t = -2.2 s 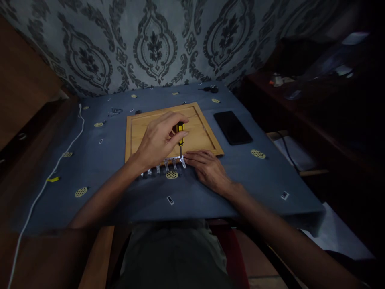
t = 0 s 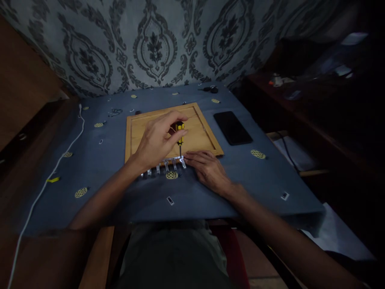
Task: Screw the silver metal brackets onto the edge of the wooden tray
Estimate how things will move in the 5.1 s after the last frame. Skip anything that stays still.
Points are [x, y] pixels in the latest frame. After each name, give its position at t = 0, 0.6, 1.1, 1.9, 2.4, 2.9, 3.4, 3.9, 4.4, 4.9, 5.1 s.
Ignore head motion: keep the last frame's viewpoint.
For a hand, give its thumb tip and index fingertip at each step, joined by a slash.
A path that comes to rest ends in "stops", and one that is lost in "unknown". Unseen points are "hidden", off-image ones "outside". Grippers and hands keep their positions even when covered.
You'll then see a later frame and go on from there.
left hand: [184, 131]/[188, 123] [190, 132]/[192, 126] [187, 132]/[191, 125] [189, 133]/[191, 126] [187, 132]/[192, 125] [182, 129]/[189, 124] [183, 128]/[183, 127] [182, 128]/[182, 126] [183, 129]/[184, 127] [191, 134]/[192, 131] [193, 135]/[195, 131]

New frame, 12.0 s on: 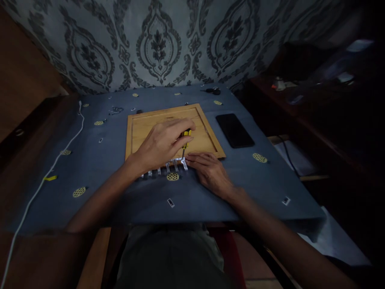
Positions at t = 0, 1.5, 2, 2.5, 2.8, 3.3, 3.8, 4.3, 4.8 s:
yellow and black screwdriver: [186, 143] [186, 142] [184, 141] [180, 136] [178, 136] [184, 140] [184, 140] [187, 141] [187, 142]
left hand: [191, 136]/[193, 133] [191, 136]/[195, 132] [188, 136]/[192, 130] [184, 129]/[186, 122] [182, 129]/[184, 122] [187, 134]/[191, 128] [189, 133]/[191, 129] [192, 138]/[195, 130] [190, 136]/[194, 132]

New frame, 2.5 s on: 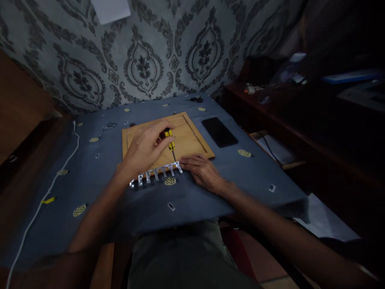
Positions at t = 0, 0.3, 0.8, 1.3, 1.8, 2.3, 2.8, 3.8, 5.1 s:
left hand: [173, 137]/[174, 131] [171, 136]/[173, 131] [177, 140]/[179, 135] [177, 139]/[180, 136] [181, 143]/[183, 136] [179, 141]/[182, 138] [177, 139]/[181, 135] [173, 140]/[177, 135] [178, 143]/[182, 138]

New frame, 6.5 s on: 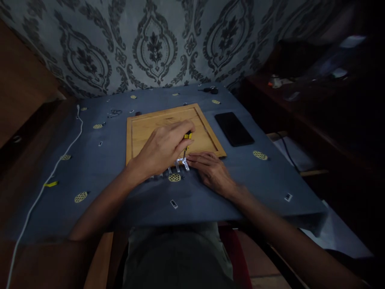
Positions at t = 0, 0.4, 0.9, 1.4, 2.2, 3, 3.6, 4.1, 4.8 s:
yellow and black screwdriver: [186, 145] [186, 145] [187, 140] [170, 131] [160, 145] [160, 148] [159, 149] [161, 149] [156, 142]
left hand: [189, 139]/[194, 135] [187, 139]/[194, 136] [188, 133]/[191, 130] [167, 128]/[166, 122] [151, 146]/[151, 143] [149, 151]/[152, 149] [149, 151]/[150, 150] [147, 151]/[150, 150] [152, 140]/[148, 136]

